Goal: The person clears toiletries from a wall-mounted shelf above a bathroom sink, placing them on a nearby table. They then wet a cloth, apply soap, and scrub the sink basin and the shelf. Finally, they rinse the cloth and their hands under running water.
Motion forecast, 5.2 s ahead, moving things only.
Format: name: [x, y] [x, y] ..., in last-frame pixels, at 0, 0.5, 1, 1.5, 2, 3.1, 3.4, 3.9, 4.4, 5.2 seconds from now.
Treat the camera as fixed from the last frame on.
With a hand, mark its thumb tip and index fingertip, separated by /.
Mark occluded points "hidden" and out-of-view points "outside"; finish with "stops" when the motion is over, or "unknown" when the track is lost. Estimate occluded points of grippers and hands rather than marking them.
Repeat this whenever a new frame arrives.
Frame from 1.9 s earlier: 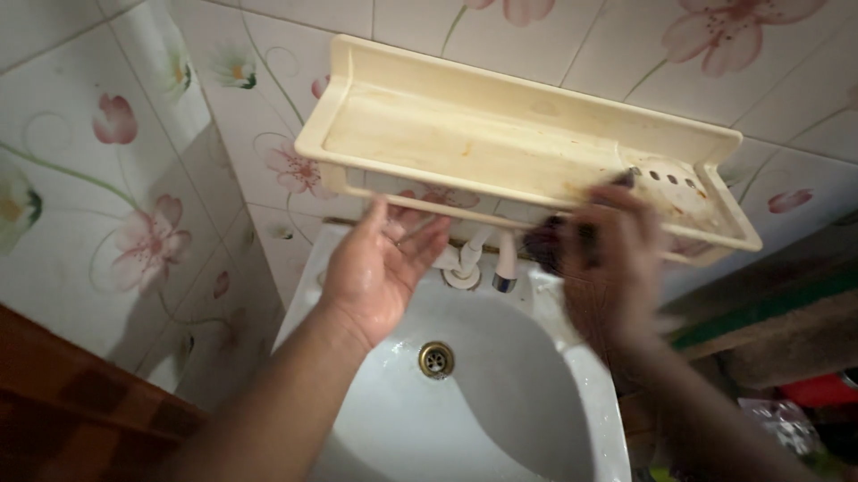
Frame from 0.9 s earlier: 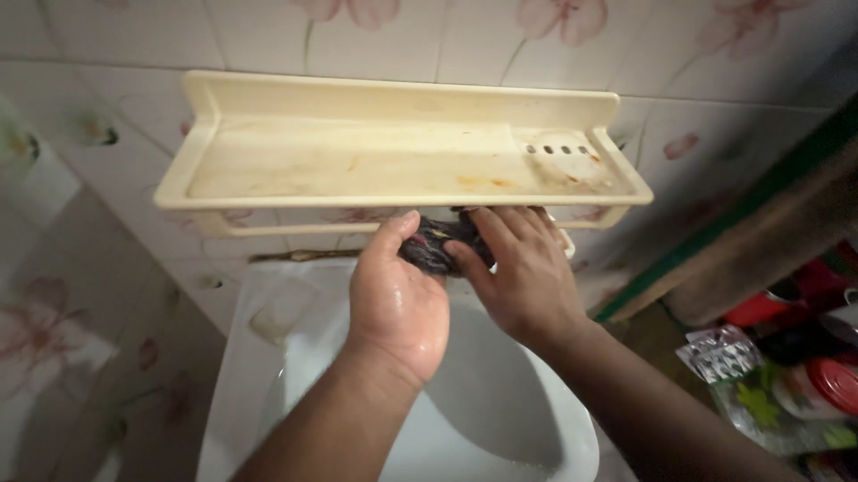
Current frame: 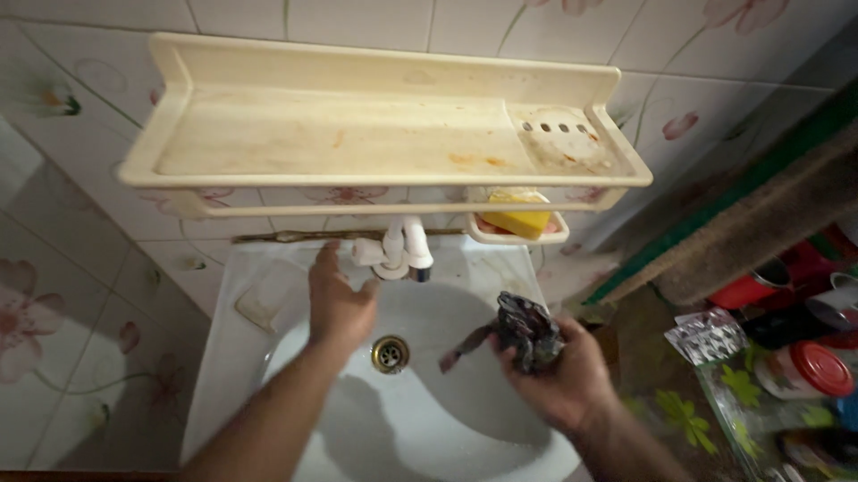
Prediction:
dark crumpled cloth: [526, 333] [458, 348] [387, 380] [321, 415] [339, 406] [367, 387] [356, 391] [337, 411] [332, 425] [318, 430]
left hand: [374, 276]/[334, 239] [368, 244]/[362, 244] [375, 327]/[388, 338] [296, 375]/[307, 382] [317, 364]/[325, 369] [349, 349]/[361, 353] [337, 353]/[350, 360] [321, 367]/[335, 380] [315, 377]/[325, 386] [301, 383]/[314, 394]
right hand: [551, 320]/[515, 310] [458, 319]/[449, 326] [431, 294]/[423, 303] [426, 294]/[416, 299] [481, 239]/[458, 227] [472, 75]/[442, 92] [469, 295]/[456, 314] [430, 299]/[430, 301] [480, 88]/[460, 92] [419, 294]/[423, 302]

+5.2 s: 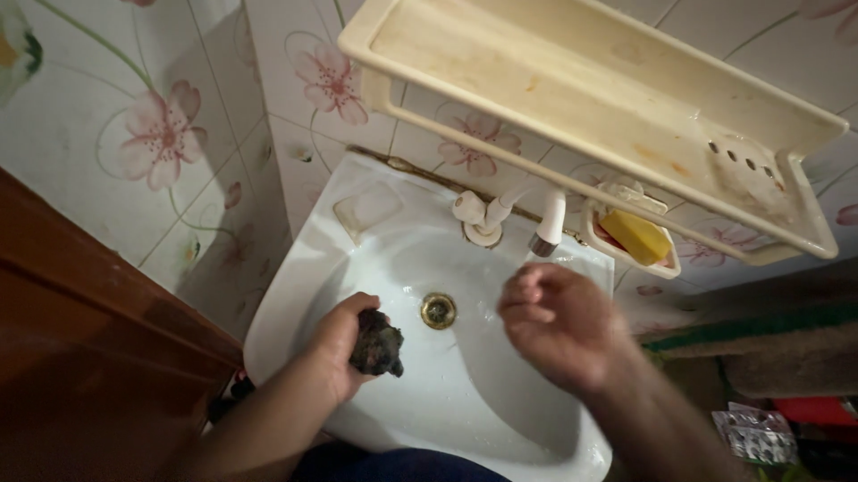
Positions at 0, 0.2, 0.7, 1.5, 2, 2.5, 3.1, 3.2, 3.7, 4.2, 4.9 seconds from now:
dark crumpled cloth: [377, 344] [375, 349] [374, 356] [471, 305] [521, 272] [524, 293] [519, 282] [520, 282] [502, 283] [503, 299] [455, 297]
left hand: [377, 297]/[384, 312] [374, 305]/[379, 320] [376, 309]/[379, 321] [473, 258]/[476, 269] [543, 257]/[526, 236] [525, 238]/[532, 254] [526, 233]/[560, 260] [525, 236]/[559, 262] [511, 222]/[524, 233] [511, 246]/[489, 247] [453, 257]/[460, 275]
right hand: [532, 267]/[540, 275] [690, 173]/[612, 168] [744, 176]/[724, 180] [664, 167]/[632, 165] [676, 217]/[653, 218] [552, 261]/[524, 267] [544, 246]/[515, 245] [541, 245]/[518, 247] [521, 249]/[518, 245] [524, 263]/[494, 260] [490, 271]/[481, 268]

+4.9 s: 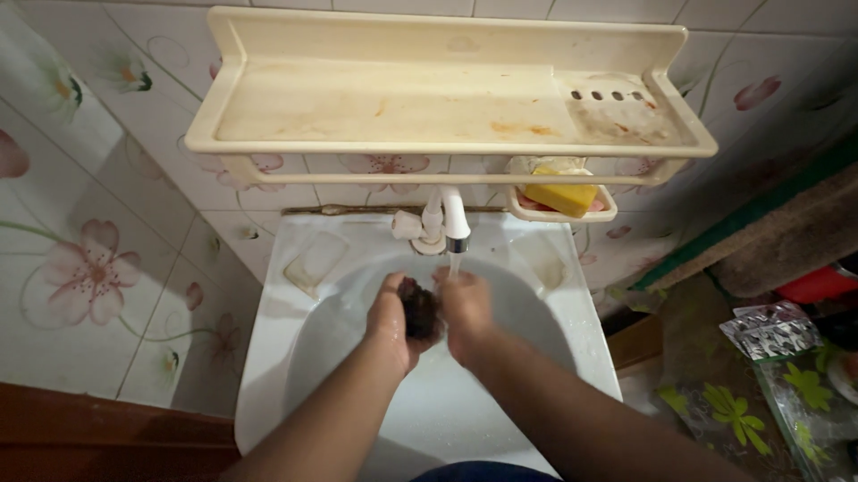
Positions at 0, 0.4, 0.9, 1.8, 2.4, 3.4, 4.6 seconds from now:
dark crumpled cloth: [417, 309] [407, 304] [414, 317] [379, 359] [371, 379] [469, 296] [428, 265]
left hand: [401, 273]/[415, 287] [384, 254]/[395, 275] [396, 272]/[402, 292] [365, 316]/[373, 335] [356, 334]/[365, 355] [458, 246]/[433, 244] [407, 230]/[412, 231]
right hand: [440, 273]/[434, 272] [455, 281]/[446, 282] [501, 227]/[478, 229] [484, 295]/[478, 284] [470, 338]/[486, 296] [473, 261]/[445, 263] [473, 242]/[446, 234]

